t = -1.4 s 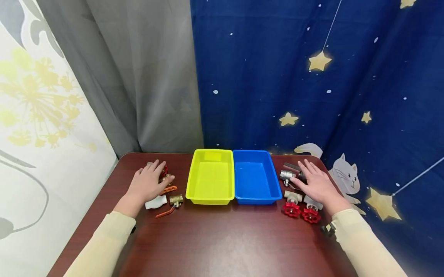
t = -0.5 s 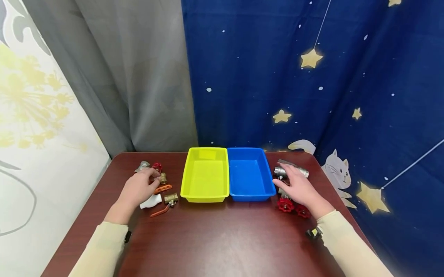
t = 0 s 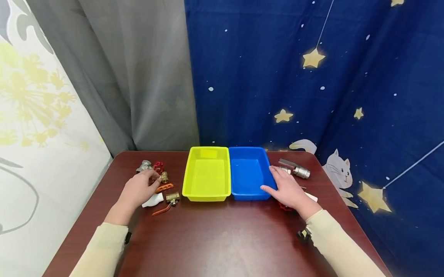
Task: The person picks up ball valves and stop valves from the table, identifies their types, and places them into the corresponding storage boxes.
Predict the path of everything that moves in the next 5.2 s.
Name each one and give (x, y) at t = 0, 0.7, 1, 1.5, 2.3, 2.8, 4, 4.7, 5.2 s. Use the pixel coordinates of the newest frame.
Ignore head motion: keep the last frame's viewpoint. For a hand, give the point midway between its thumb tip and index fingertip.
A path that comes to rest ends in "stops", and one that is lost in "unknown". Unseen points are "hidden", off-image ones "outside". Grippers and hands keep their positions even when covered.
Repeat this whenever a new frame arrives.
silver stop valve with red handwheel: (151, 166) (151, 166) (151, 166) (151, 166) (152, 165) (152, 164) (153, 164) (152, 159) (158, 156)
left hand: (156, 180) (156, 181) (155, 180) (148, 171) (145, 162) (145, 165) (146, 166) (146, 158) (153, 156)

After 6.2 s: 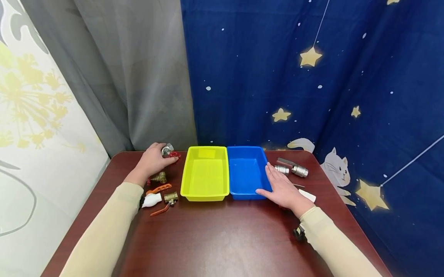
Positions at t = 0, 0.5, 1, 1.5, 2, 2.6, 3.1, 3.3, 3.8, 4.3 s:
silver stop valve with red handwheel: (170, 152) (178, 152) (189, 154) (198, 152) (207, 151) (213, 149) (215, 149) (216, 151) (217, 154) (217, 156)
left hand: (166, 152) (174, 152) (186, 154) (196, 152) (205, 151) (211, 149) (213, 149) (214, 150) (215, 154) (214, 156)

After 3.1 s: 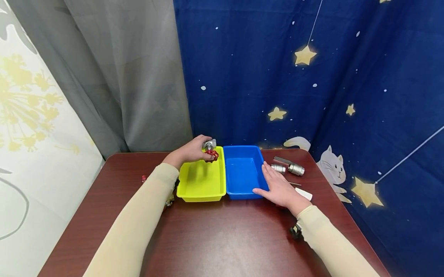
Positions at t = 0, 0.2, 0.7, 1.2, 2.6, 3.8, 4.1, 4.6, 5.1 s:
silver stop valve with red handwheel: (211, 149) (212, 151) (213, 154) (213, 156) (216, 164) stops
left hand: (209, 149) (210, 150) (211, 154) (210, 156) (213, 165) (212, 166) (212, 164) (212, 164) (206, 155)

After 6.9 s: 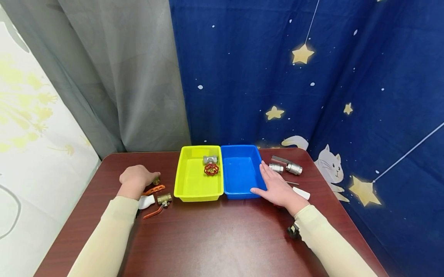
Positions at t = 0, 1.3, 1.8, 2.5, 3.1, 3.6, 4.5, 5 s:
brass stop valve with red handwheel: (155, 181) (156, 178) (156, 177) (159, 166) (167, 161) (174, 159) (186, 154) (193, 152)
left hand: (147, 179) (150, 183) (150, 182) (154, 166) (164, 160) (173, 159) (183, 155) (188, 152)

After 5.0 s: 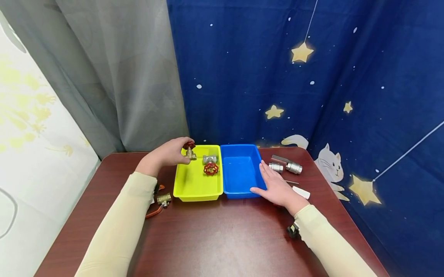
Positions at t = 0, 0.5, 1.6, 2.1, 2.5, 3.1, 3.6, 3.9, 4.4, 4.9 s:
brass stop valve with red handwheel: (190, 152) (195, 152) (198, 151) (198, 156) (199, 157) (199, 160) (201, 161) (200, 162) stops
left hand: (188, 152) (193, 152) (195, 152) (195, 155) (196, 158) (196, 162) (197, 165) (196, 165) (196, 165) (197, 160)

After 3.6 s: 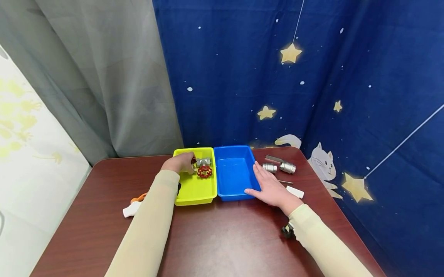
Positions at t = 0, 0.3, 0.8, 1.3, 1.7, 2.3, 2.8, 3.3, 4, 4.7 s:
left hand: (190, 168) (190, 168) (190, 168) (191, 163) (189, 158) (180, 166) (173, 174) (173, 177) (176, 182) (176, 183)

